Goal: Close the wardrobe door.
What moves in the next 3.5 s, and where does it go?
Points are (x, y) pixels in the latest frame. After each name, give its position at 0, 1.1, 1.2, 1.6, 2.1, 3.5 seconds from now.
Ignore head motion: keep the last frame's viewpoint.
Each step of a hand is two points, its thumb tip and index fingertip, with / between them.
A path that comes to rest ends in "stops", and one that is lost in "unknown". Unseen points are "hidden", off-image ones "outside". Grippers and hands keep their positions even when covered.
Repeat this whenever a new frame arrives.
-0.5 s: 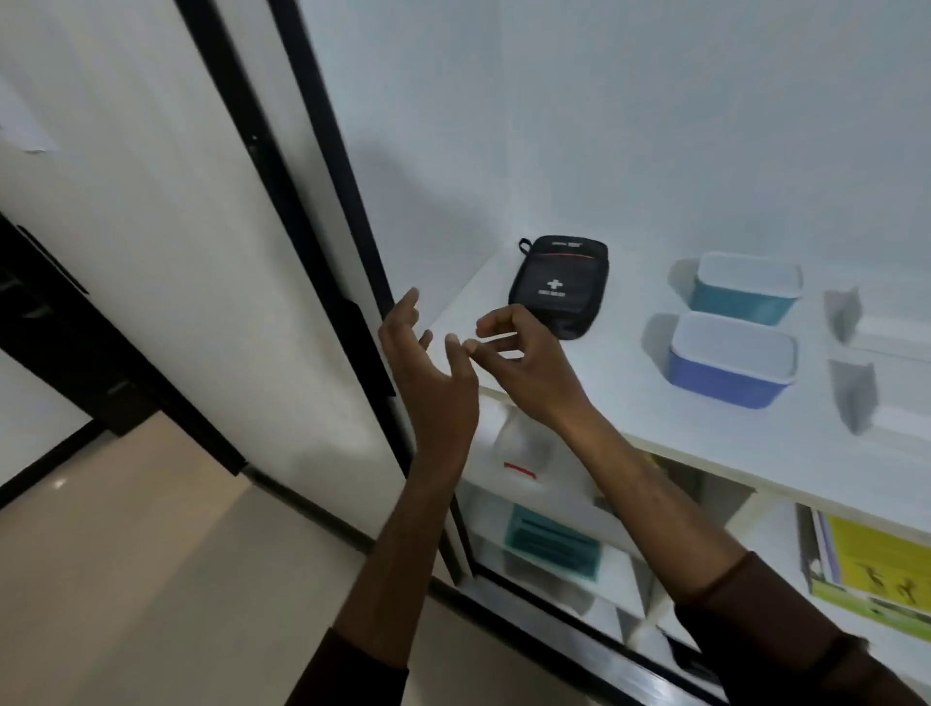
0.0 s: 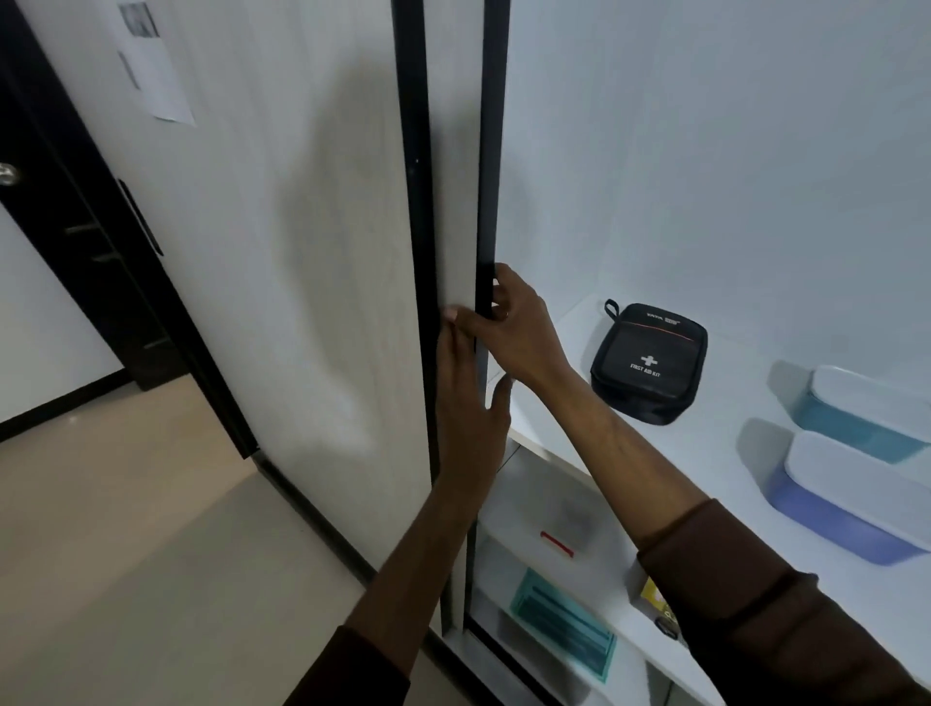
light wood-grain sliding wardrobe door: (458, 247) (678, 362) (701, 388) outside outside outside
left hand: (510, 375)/(460, 330) (666, 479)/(677, 452) (730, 508)/(738, 466) outside outside unknown
right hand: (447, 310)/(466, 287) (718, 429)/(726, 407) (793, 467)/(805, 445) outside outside unknown

